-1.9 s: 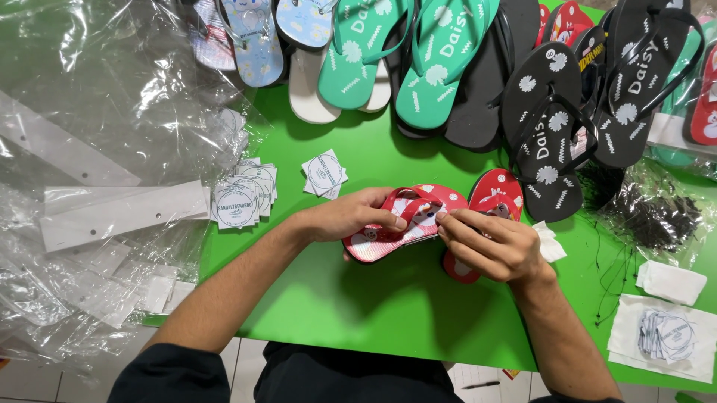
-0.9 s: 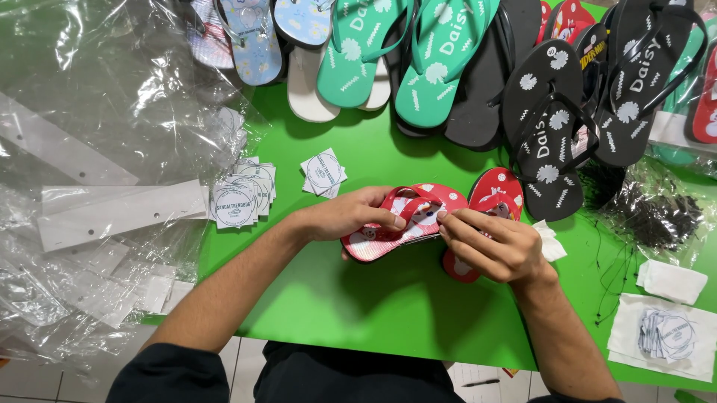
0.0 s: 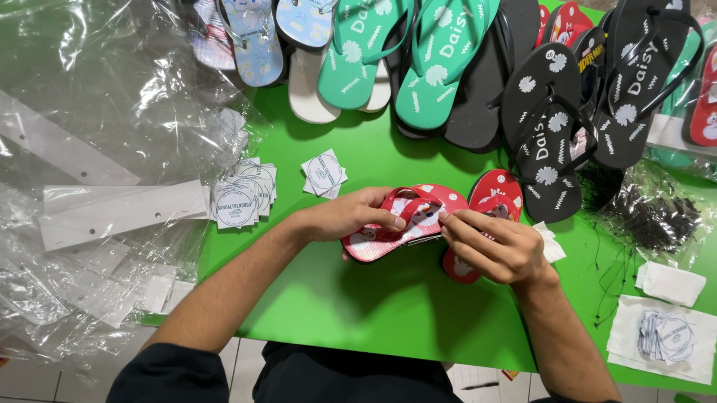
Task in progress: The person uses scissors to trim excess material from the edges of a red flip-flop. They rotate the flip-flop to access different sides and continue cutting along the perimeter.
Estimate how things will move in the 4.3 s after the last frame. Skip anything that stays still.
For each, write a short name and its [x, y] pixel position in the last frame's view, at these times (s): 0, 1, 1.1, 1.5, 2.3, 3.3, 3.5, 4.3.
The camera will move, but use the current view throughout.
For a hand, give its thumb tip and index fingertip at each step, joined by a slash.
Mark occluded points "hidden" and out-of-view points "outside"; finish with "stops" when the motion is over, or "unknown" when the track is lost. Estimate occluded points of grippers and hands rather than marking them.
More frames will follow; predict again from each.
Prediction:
red cartoon-print flip-flop: [403, 222] [405, 221] [405, 222] [406, 221] [406, 217] [405, 220] [406, 221] [376, 169]
left hand: [408, 221]/[406, 218] [407, 220]/[407, 217] [408, 220]/[407, 217] [408, 219]/[408, 217] [411, 216]/[411, 211] [406, 221]/[410, 214] [406, 223]/[409, 215] [394, 201]/[372, 154]
right hand: [448, 232]/[454, 239] [445, 227]/[452, 237] [444, 226]/[452, 237] [444, 229]/[451, 241] [446, 222]/[452, 233] [446, 227]/[453, 237] [447, 230]/[451, 237] [426, 232]/[448, 229]

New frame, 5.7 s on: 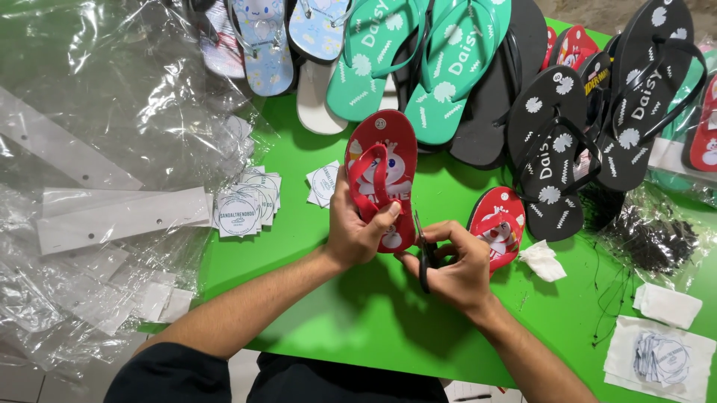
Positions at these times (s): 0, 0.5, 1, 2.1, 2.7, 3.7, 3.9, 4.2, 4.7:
red cartoon-print flip-flop: [383, 180] [387, 179] [399, 176] [402, 153] [407, 147] [401, 137] [406, 141] stops
black-handled scissors: [423, 249] [426, 243] [429, 238] [442, 214] [443, 217] stops
left hand: [396, 200]/[378, 161] [404, 203]/[384, 161] [413, 197]/[395, 160] [415, 185]/[394, 130] [417, 182]/[400, 129] [413, 176]/[399, 122] [417, 180]/[404, 126] stops
right hand: [406, 252]/[427, 241] [409, 246]/[427, 236] [411, 245]/[429, 231] [416, 217]/[445, 206] [419, 217]/[444, 213] [416, 217]/[442, 211] stops

